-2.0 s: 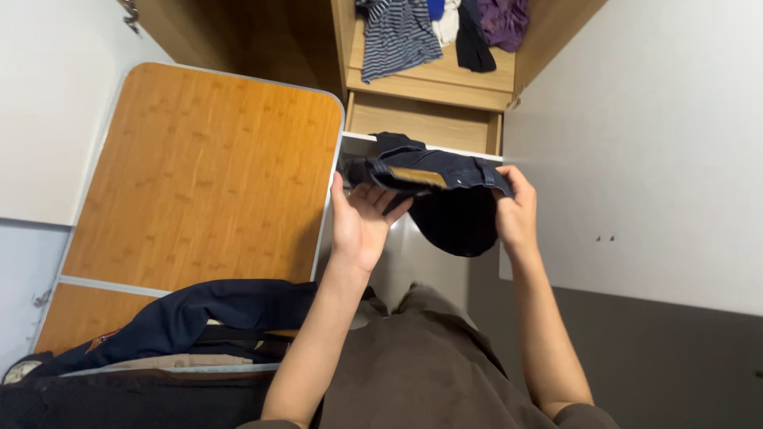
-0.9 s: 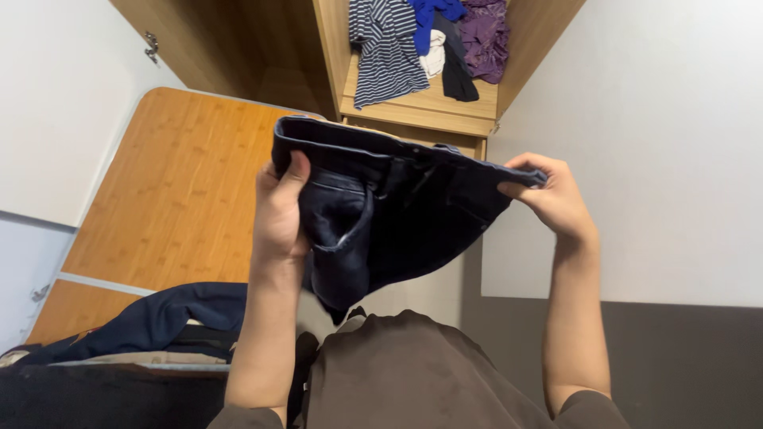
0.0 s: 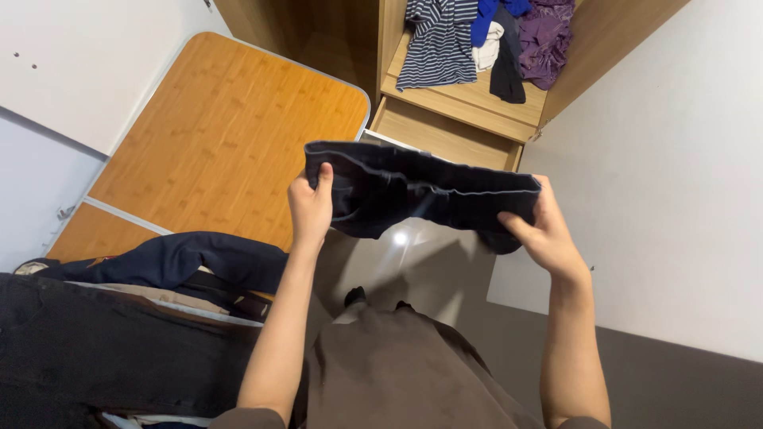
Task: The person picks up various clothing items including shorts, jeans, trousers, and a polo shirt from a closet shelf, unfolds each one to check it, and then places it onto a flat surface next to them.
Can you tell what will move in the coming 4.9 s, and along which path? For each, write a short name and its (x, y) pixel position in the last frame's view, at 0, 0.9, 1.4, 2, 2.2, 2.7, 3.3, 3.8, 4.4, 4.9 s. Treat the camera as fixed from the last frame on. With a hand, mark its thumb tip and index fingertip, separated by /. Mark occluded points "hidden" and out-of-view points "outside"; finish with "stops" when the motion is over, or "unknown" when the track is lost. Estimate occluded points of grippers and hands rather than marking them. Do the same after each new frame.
dark blue jeans: (417, 195) (418, 263) (386, 321) (329, 367) (298, 380) outside (28, 421) (100, 366) stops
left hand: (334, 162)/(334, 185) (339, 292)/(327, 288) (322, 370)/(315, 358) outside outside outside outside outside outside outside
right hand: (506, 210)/(519, 180) (511, 215)/(513, 213) (483, 269)/(482, 258) (401, 275)/(399, 274) (354, 278)/(351, 272) (204, 314)/(202, 311) outside outside/(17, 255) (33, 286)/(29, 257) (238, 323)/(239, 302)

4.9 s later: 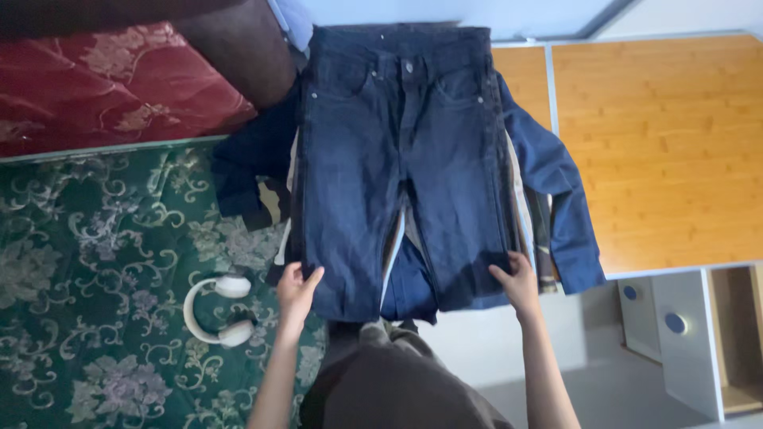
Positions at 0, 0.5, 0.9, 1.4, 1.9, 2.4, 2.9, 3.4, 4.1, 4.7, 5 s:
dark blue jeans: (403, 167) (406, 180) (404, 179) (409, 196) stops
left hand: (320, 268)/(308, 262) (304, 302)/(298, 302) (321, 324)/(318, 311) (352, 310)/(330, 290) (397, 283)/(376, 248) (460, 239)/(452, 202) (512, 276)/(510, 243) (662, 378)/(687, 353) outside outside outside
right hand: (491, 266)/(506, 253) (527, 281)/(527, 282) (516, 295)/(521, 291) (486, 295)/(508, 274) (454, 280)/(475, 254) (492, 264)/(508, 236) (526, 329)/(543, 305) (685, 428)/(696, 417) outside outside outside

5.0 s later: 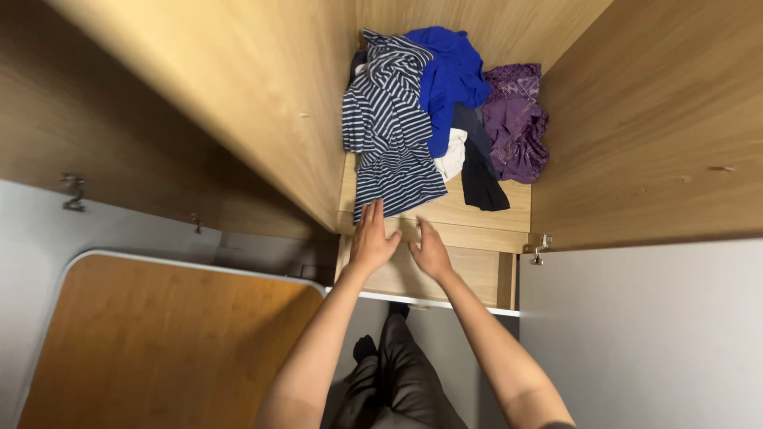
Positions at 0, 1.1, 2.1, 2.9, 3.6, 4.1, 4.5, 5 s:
navy and white striped polo shirt: (389, 125) (372, 146) outside outside outside outside outside outside
left hand: (397, 231)/(376, 199) (368, 183)/(373, 183) outside outside outside outside outside outside
right hand: (411, 242)/(419, 215) (401, 194)/(397, 191) (397, 400)/(408, 381) outside outside outside outside outside

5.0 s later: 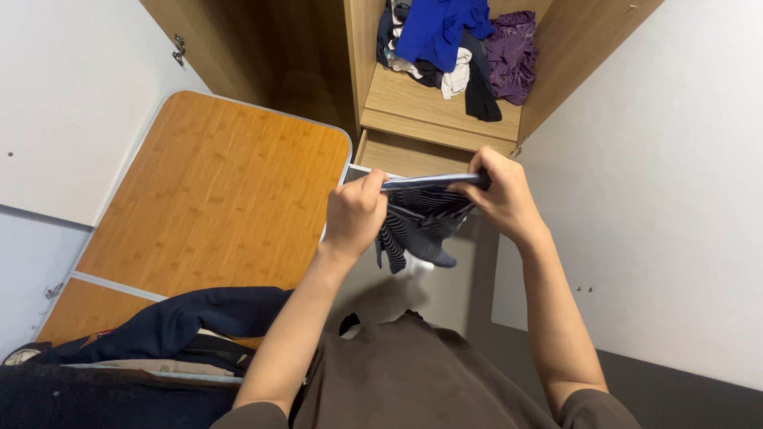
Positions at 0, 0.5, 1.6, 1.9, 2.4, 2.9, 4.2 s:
navy and white striped polo shirt: (423, 217) (407, 217) (395, 205) (416, 201) (405, 191) (425, 215) (520, 294)
left hand: (374, 186)/(382, 183) (373, 178)/(379, 178) (359, 152)/(346, 142) (350, 197)/(373, 159) (338, 161)/(341, 156) (343, 190)/(351, 183) (461, 264)/(450, 232)
right hand: (451, 186)/(475, 174) (462, 171)/(462, 168) (438, 194)/(446, 165) (480, 177)/(470, 155) (474, 180)/(469, 179) (498, 185)/(502, 185) (626, 252)/(615, 268)

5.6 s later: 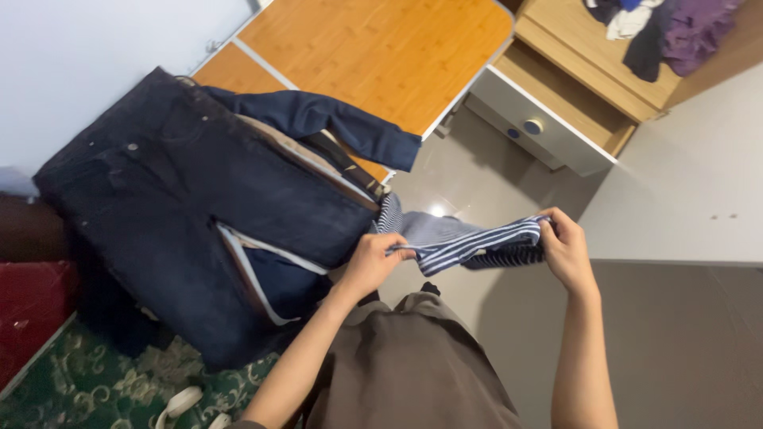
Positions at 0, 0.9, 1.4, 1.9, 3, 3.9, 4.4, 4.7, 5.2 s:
navy and white striped polo shirt: (459, 242) (309, 282) (165, 285) (111, 193) (145, 179) (163, 180) (158, 184) (158, 184) (185, 201)
left hand: (415, 249)/(406, 245) (232, 326)/(237, 329) outside outside (14, 185)/outside (26, 247)/(29, 254) (3, 247)/outside (100, 259)/(85, 269) (191, 306)/(188, 315)
right hand: (539, 219)/(533, 220) (389, 206)/(387, 200) (265, 129)/(273, 129) (142, 46)/(164, 40) (185, 66)/(195, 63) (217, 50)/(217, 52) (225, 46)/(228, 38) (259, 116)/(264, 115) (304, 206)/(319, 195)

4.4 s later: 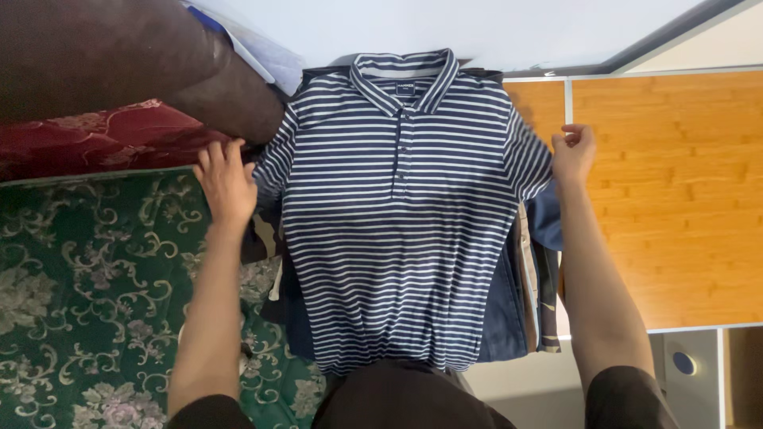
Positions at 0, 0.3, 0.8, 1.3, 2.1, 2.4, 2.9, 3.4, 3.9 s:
navy and white striped polo shirt: (399, 214) (399, 214) (393, 232) (396, 242) (403, 271) (403, 262) (410, 297) stops
left hand: (254, 166)/(243, 146) (302, 234)/(286, 231) (316, 311)/(307, 311) (297, 311)/(293, 313) (315, 363)/(314, 354) (306, 366)/(292, 358) (393, 335)/(379, 304) (406, 347)/(400, 316) outside/(592, 416)
right hand: (554, 135)/(563, 131) (519, 228)/(523, 230) (468, 320)/(486, 319) (506, 322)/(503, 325) (518, 359)/(524, 364) (517, 372)/(524, 370) (449, 323)/(476, 298) (500, 371)/(531, 354) outside

